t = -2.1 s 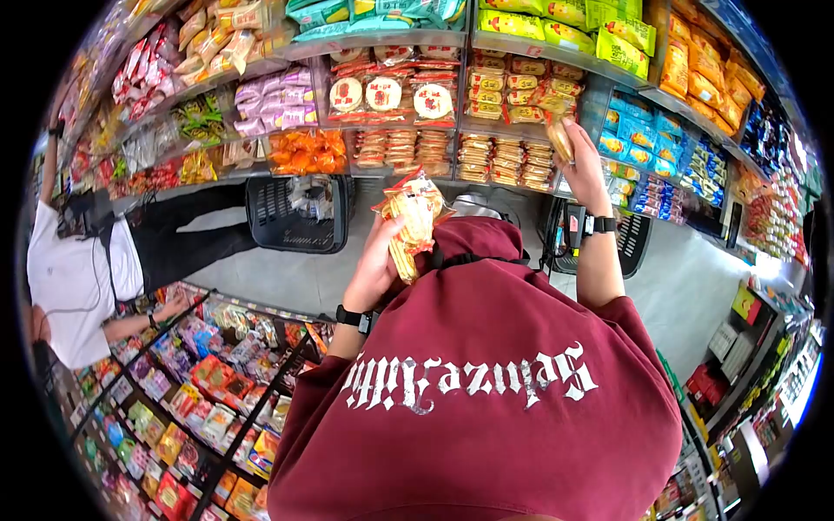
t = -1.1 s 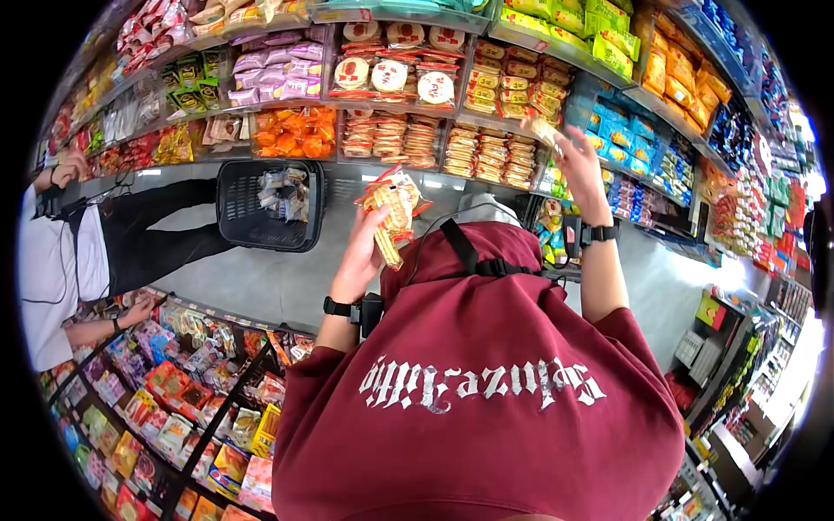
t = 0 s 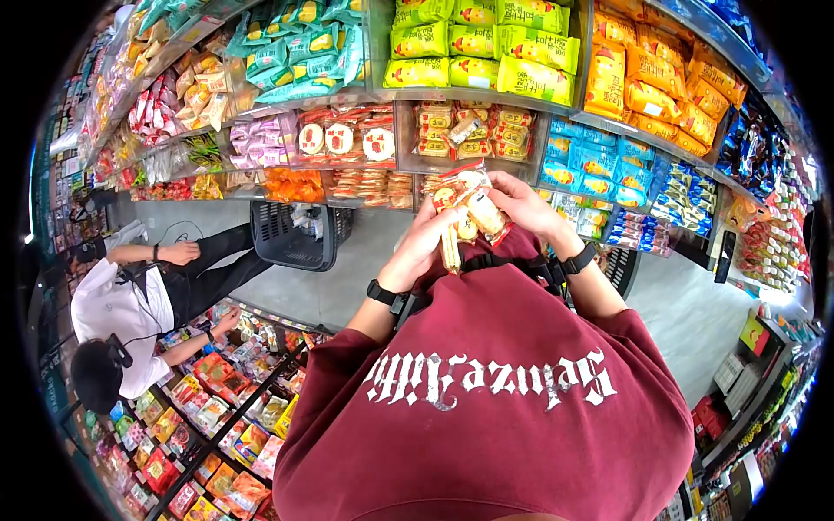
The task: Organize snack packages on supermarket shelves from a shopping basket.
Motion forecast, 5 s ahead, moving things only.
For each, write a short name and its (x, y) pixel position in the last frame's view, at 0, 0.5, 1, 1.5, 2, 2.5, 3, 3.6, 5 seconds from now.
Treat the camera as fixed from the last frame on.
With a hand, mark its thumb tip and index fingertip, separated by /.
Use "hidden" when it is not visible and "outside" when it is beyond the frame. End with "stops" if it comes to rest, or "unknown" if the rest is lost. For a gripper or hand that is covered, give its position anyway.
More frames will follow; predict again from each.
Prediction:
bunch of red and yellow cracker packets: (465, 206) (420, 183) (392, 159) (384, 175) (374, 177) (375, 167) (381, 164) (389, 155) (382, 163)
small yellow and red cracker packet: (465, 129) (465, 129) (465, 129) (465, 129) (459, 128) (484, 123) hidden hidden hidden
small yellow and red cracker packet: hidden hidden hidden hidden hidden hidden hidden (405, 167) (463, 128)
left hand: (462, 208)/(459, 182) (415, 174)/(421, 161) (397, 165)/(399, 140) (382, 177)/(376, 159) (374, 183)/(367, 165) (374, 171)/(370, 153) (378, 174)/(375, 152) (390, 156)/(387, 142) (383, 166)/(381, 153)
right hand: (479, 191)/(470, 187) (446, 177)/(448, 165) (420, 168)/(429, 167) (484, 152)/(492, 128) (463, 132)/(455, 118) (466, 116)/(476, 110) (458, 141)/(460, 121) (409, 187)/(411, 150) (465, 139)/(464, 118)

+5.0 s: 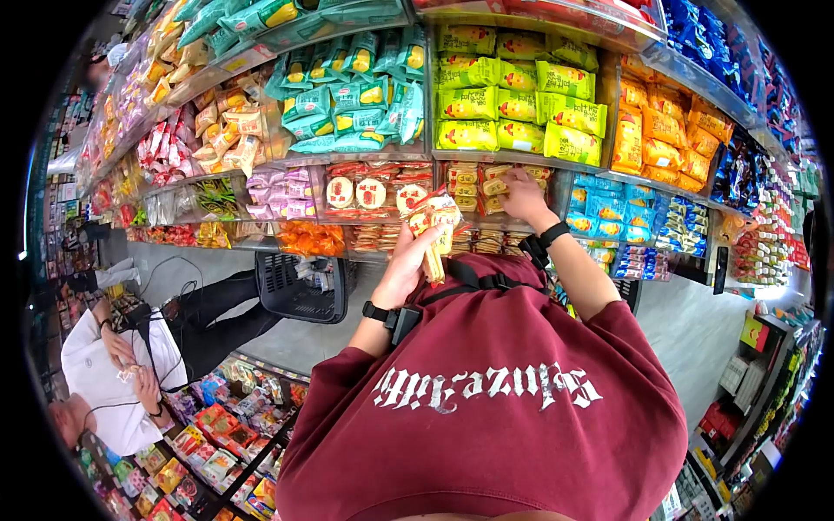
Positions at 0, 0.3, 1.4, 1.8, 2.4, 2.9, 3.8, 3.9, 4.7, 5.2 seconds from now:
bunch of red and yellow cracker packets: (435, 224) (436, 221) (435, 223) (443, 220) (452, 229) (433, 225) (441, 224) (438, 219) (416, 219) (400, 247)
small yellow and red cracker packet: hidden hidden hidden (453, 225) (466, 238) (527, 203) (529, 200) (529, 200) hidden hidden
small yellow and red cracker packet: hidden hidden hidden hidden hidden hidden hidden (454, 237) (483, 198) (487, 189)
round white rice cracker packet: hidden hidden hidden hidden hidden hidden hidden hidden (422, 216) (401, 241)
left hand: (439, 227)/(431, 214) (438, 226)/(431, 211) (435, 224)/(431, 211) (447, 220)/(442, 204) (463, 237)/(454, 212) (438, 227)/(431, 216) (439, 223)/(438, 211) (435, 217)/(433, 208) (417, 220)/(414, 215) (401, 254)/(398, 247)
right hand: (499, 197)/(496, 177) (499, 198)/(491, 177) (491, 190)/(488, 178) (467, 223)/(467, 206) (469, 248)/(470, 222) (510, 201)/(520, 196) (478, 217)/(479, 208) (460, 238)/(465, 223) (490, 207)/(491, 192) (473, 191)/(484, 178)

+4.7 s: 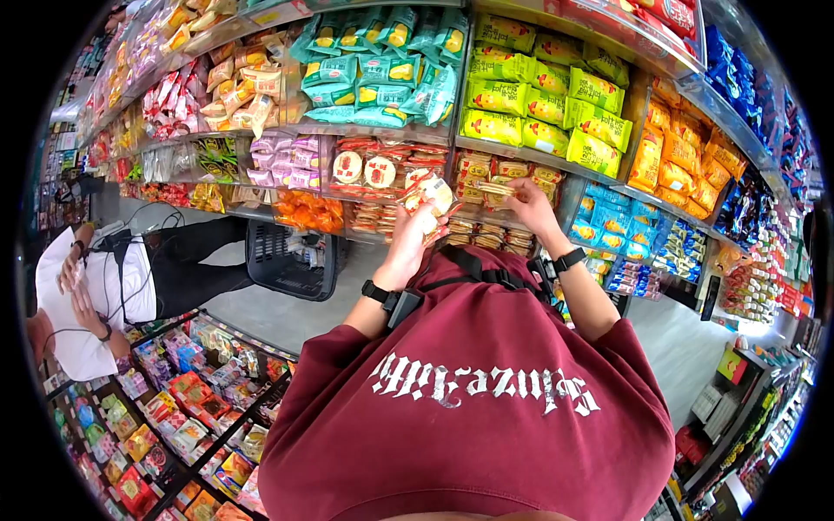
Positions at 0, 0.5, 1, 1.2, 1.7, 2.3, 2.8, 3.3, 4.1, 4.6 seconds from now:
bunch of red and yellow cracker packets: (427, 199) (406, 226) hidden hidden hidden hidden hidden hidden hidden hidden
small yellow and red cracker packet: hidden hidden (425, 234) (435, 226) (482, 196) (479, 164) (469, 177) (471, 173) (475, 160) (473, 164)
round white rice cracker packet: (434, 197) (434, 210) (481, 216) (505, 221) (577, 264) (590, 247) (608, 262) (590, 264) (563, 319) (580, 285)
left hand: (429, 199)/(425, 195) (406, 233)/(404, 226) (411, 234)/(419, 217) (420, 231)/(430, 213) (472, 209)/(470, 191) (488, 194)/(492, 173) (487, 197)/(471, 178) (472, 185)/(472, 178) (479, 153)/(481, 148) (483, 184)/(491, 168)
right hand: (501, 198)/(504, 184) (484, 180)/(497, 169) (442, 224)/(445, 212) (465, 223)/(471, 213) (559, 269)/(561, 264) (610, 274)/(609, 264) (624, 288)/(625, 280) (594, 282)/(595, 276) (558, 325)/(560, 323) (591, 323)/(597, 313)

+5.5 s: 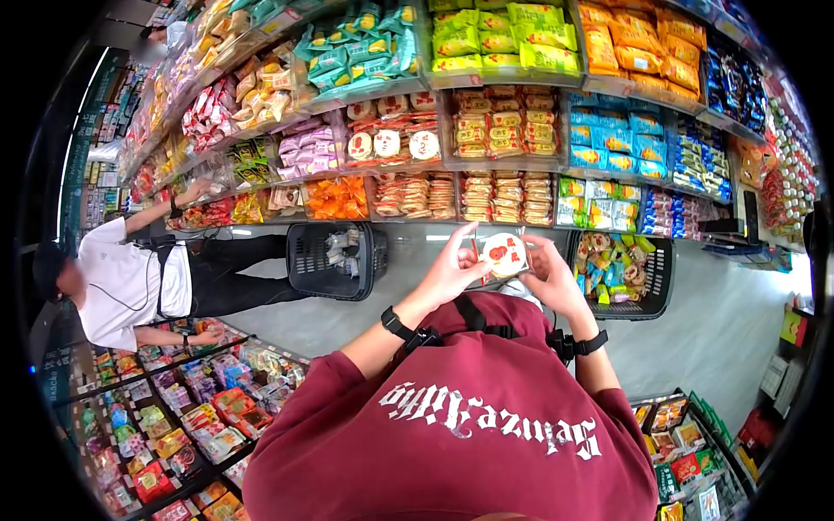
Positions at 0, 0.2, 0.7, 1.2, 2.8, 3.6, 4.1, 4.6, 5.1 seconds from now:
round white rice cracker packet: (503, 255) (474, 252) (415, 238) (399, 181) (423, 122) (423, 122) (423, 122) (423, 122) hidden
left hand: (485, 263)/(473, 225) (443, 260)/(444, 240) (380, 242)/(381, 240) (372, 187)/(378, 192) (355, 263)/(357, 265) (436, 249)/(435, 250) (477, 290)/(475, 287) (539, 258)/(534, 256) (554, 220)/(552, 223)
right hand: (516, 274)/(519, 238) (477, 261)/(486, 232) (413, 239)/(417, 227) (434, 191)/(438, 179) (462, 338)/(463, 339) (496, 381)/(493, 381) (534, 401)/(535, 398) (594, 378)/(593, 375) (639, 327)/(636, 327)

